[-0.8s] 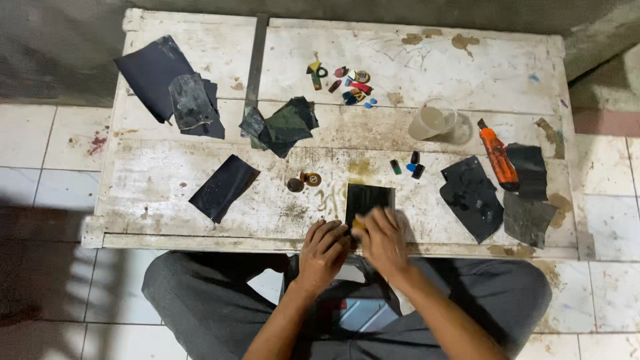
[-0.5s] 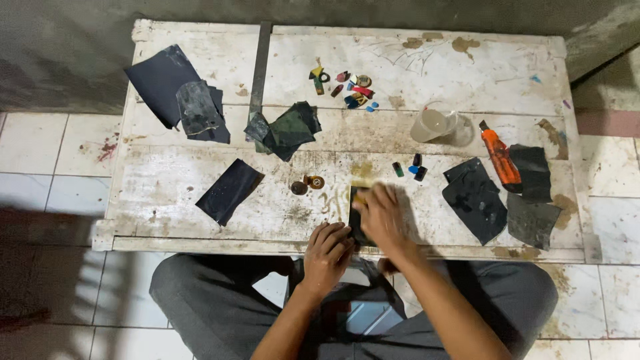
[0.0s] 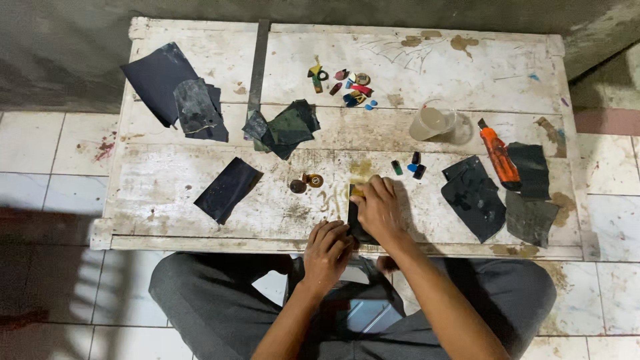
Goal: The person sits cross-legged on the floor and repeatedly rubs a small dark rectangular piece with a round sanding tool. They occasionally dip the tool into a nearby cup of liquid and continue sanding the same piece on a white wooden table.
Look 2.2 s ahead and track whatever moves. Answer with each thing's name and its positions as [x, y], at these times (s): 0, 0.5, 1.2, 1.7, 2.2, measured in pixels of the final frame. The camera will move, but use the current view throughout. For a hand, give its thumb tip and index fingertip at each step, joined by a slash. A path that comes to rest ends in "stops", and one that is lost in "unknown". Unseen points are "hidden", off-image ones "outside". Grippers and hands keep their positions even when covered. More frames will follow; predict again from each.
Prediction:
small yellow-amber piece: [357, 192] [356, 196] [354, 189] [359, 201] [361, 218]
right hand: [352, 193]/[357, 190] [349, 201]/[357, 199] [353, 193]/[354, 186] [358, 205]/[361, 200] [357, 223]/[360, 218]

